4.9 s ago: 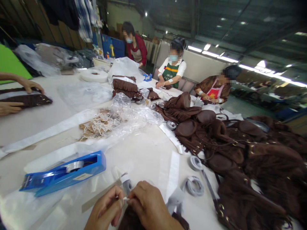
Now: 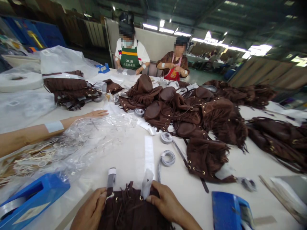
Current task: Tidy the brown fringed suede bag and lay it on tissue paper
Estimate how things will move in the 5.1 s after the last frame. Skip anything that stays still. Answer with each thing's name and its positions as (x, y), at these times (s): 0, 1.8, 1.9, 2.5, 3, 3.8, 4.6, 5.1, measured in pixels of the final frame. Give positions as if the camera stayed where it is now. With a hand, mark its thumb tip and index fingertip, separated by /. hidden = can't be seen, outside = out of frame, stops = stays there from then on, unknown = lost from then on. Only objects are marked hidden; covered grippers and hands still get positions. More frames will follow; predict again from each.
brown fringed suede bag: (129, 213) (144, 210) (145, 211) (150, 212) (150, 208) (148, 214) (148, 215) (151, 214)
left hand: (104, 196)/(106, 190) (134, 215)/(141, 218) (134, 215)/(144, 215) (149, 208)/(156, 215) unknown
right hand: (153, 201)/(149, 195) (164, 211)/(164, 214) (163, 211)/(162, 214) (161, 209)/(161, 211) (162, 228)/(157, 214) (155, 228)/(156, 225) (159, 228)/(161, 223) (167, 206)/(164, 198)

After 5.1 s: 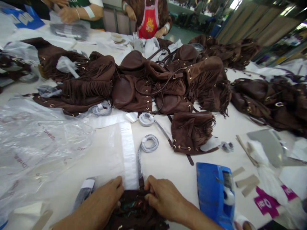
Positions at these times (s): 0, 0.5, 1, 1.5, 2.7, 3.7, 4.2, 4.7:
brown fringed suede bag: (132, 213) (131, 216) (130, 215) (118, 226) (119, 224) outside outside outside
right hand: (150, 198)/(146, 190) (153, 203)/(147, 194) (154, 200)/(147, 193) (140, 228)/(137, 216) (146, 207)/(149, 200) outside outside outside

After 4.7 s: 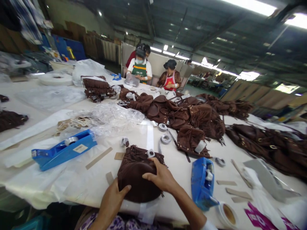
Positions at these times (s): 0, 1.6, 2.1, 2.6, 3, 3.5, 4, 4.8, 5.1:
brown fringed suede bag: (139, 172) (142, 168) (144, 166) (145, 169) (141, 168) (145, 167) (142, 169) stops
left hand: (129, 183)/(126, 176) (130, 165)/(134, 170) (128, 159)/(130, 156) (136, 152)/(135, 152) (129, 156)/(126, 154) (153, 187)/(157, 171) (150, 186)/(157, 173) (150, 186)/(152, 171) (150, 185)/(153, 169)
right hand: (146, 176)/(148, 161) (146, 185)/(140, 179) unknown

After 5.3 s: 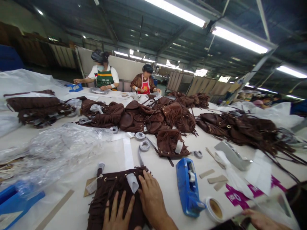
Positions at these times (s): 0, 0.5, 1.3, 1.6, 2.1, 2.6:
brown fringed suede bag: (121, 201) (118, 206) (122, 201) (118, 205) (123, 201) (132, 201)
left hand: (133, 219)/(133, 198) (86, 228)/(89, 213) (104, 200)/(105, 187) (81, 214)/(78, 208) (110, 198)/(106, 194) (119, 202)/(114, 198)
right hand: (145, 188)/(141, 176) (147, 192)/(139, 177) (148, 191)/(137, 178) (146, 190)/(140, 175) (148, 178)/(148, 166) (155, 179)/(154, 169)

